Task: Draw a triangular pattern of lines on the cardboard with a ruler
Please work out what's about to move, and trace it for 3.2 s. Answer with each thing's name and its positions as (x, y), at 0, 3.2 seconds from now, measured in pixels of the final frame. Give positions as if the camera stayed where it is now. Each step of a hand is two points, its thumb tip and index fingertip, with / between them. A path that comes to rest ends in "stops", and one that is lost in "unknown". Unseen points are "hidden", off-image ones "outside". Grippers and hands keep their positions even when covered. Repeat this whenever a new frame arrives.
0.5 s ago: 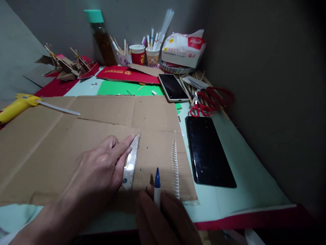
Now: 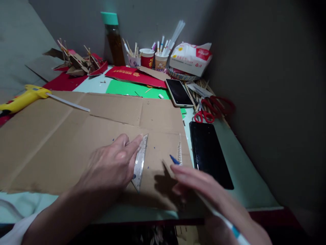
white marker pen with blue tip: (210, 206) (183, 193)
right hand: (215, 209)/(175, 177) (160, 178)/(159, 193)

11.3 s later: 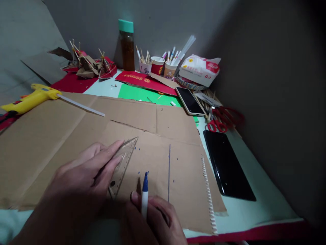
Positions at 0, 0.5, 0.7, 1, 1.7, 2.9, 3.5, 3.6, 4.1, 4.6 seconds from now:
white marker pen with blue tip: (145, 204) (144, 205) (144, 205) (144, 206) (147, 204) (152, 237) (159, 155) (158, 154) (156, 153) (157, 158)
clear triangular ruler: hidden hidden hidden (122, 163) (124, 166) (130, 163) (129, 164) stops

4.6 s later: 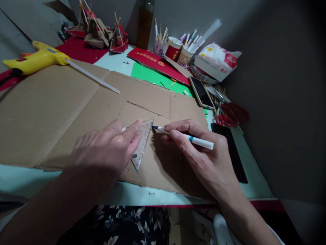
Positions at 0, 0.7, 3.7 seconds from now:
white marker pen with blue tip: (183, 137) (187, 195) (191, 206)
left hand: (132, 135)/(138, 121) (135, 134)/(137, 121) (132, 142)/(137, 125)
right hand: (168, 130)/(165, 135) (165, 179)/(156, 190) (170, 188)/(162, 199)

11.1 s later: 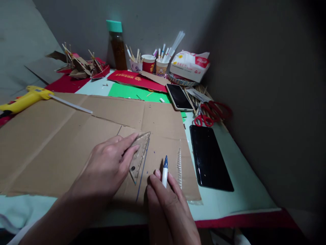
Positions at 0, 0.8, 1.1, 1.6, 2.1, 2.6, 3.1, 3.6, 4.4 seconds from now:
white marker pen with blue tip: (165, 179) (187, 202) (190, 144) (176, 131) (175, 132) (176, 140) (176, 139) (178, 203) (170, 185)
clear triangular ruler: (138, 157) (140, 158) (140, 157) (141, 158) (141, 158) (141, 158) (140, 158) (141, 156) (127, 171)
smaller cardboard sheet with corrugated edge: (128, 161) (128, 161) (128, 161) (128, 161) (128, 161) (128, 161) (128, 161) (127, 157) (120, 148)
left hand: (137, 144)/(141, 134) (136, 146)/(142, 138) (136, 146)/(142, 138) (136, 148)/(141, 137) (136, 150)/(141, 137) (136, 150)/(141, 136) (135, 151)/(141, 137) (138, 148)/(141, 136) (127, 160)/(132, 146)
right hand: (157, 198)/(143, 184) (178, 195)/(161, 185) (198, 128)/(172, 137) (164, 124)/(169, 132) (163, 126)/(168, 135) (162, 133)/(169, 146) (160, 132)/(169, 144) (158, 226)/(151, 208) (151, 195)/(143, 181)

